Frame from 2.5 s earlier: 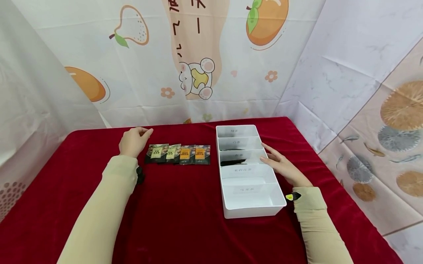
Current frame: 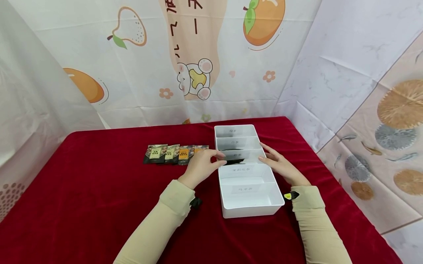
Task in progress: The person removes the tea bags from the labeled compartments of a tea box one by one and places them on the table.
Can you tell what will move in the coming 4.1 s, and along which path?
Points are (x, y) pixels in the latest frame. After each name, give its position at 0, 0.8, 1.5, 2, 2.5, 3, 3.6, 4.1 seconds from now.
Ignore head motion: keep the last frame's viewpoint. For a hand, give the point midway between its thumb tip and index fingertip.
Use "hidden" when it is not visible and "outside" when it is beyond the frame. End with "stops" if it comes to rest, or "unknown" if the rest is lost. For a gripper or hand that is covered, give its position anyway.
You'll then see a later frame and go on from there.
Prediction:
red and black tea bag: (233, 161) (233, 160) (236, 152) (225, 143) (208, 147) (196, 157) (197, 170) (197, 172)
left hand: (224, 161) (224, 161) (224, 151) (209, 140) (193, 137) (185, 148) (188, 160) (187, 164)

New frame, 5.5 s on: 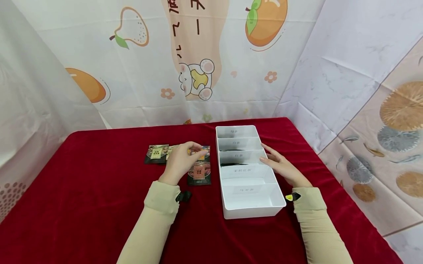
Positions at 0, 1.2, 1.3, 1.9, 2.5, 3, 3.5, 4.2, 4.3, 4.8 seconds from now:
red and black tea bag: (233, 164) (237, 163) (238, 164) (237, 163) (235, 158) (223, 153) (210, 158) (189, 165) (187, 166) (181, 170)
left hand: (203, 151) (231, 169) (231, 169) (229, 166) (227, 159) (211, 145) (201, 145) (180, 153) (178, 155) (173, 159)

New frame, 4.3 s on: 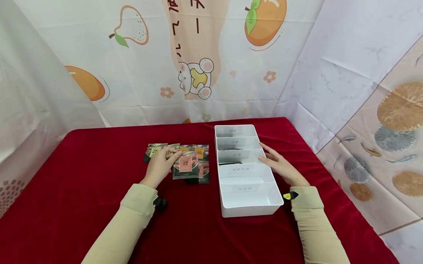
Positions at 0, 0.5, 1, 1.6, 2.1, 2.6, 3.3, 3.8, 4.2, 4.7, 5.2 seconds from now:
red and black tea bag: (186, 164) (178, 168) (176, 171) stops
left hand: (177, 153) (172, 158) (171, 162) (168, 167) (184, 156) (207, 151) (226, 159) (231, 167) stops

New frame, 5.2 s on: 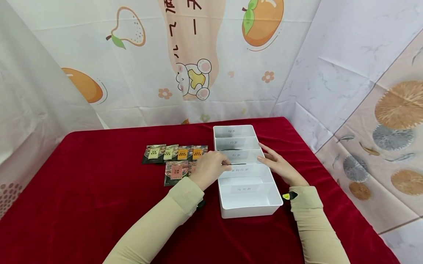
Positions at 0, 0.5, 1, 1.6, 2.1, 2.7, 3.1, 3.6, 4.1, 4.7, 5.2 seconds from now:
red and black tea bag: (236, 164) (235, 160) (228, 151) (212, 150) (195, 155) (169, 159) (154, 165) (152, 174) (157, 175) stops
left hand: (230, 169) (231, 161) (222, 146) (205, 142) (192, 146) (169, 150) (158, 157) (162, 168) (163, 164) (150, 169) (149, 176)

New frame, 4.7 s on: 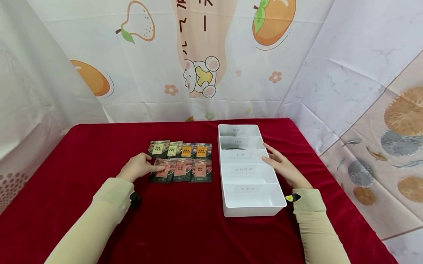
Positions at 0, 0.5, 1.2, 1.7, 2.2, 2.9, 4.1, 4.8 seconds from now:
left hand: (154, 165) (153, 172) (150, 175) (142, 173) (144, 174) (170, 148) (233, 151) (230, 150)

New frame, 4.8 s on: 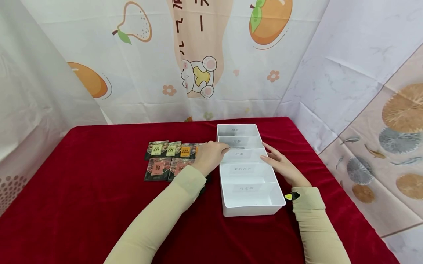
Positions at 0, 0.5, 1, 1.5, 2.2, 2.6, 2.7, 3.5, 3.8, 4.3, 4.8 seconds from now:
white and dark green tea bag: (236, 148) (235, 144) (223, 143) (192, 145) (158, 154) (152, 162) (151, 164) stops
left hand: (229, 150) (229, 142) (215, 133) (181, 135) (142, 143) (138, 149) (138, 151) (139, 159) (140, 161) (143, 164) (139, 164)

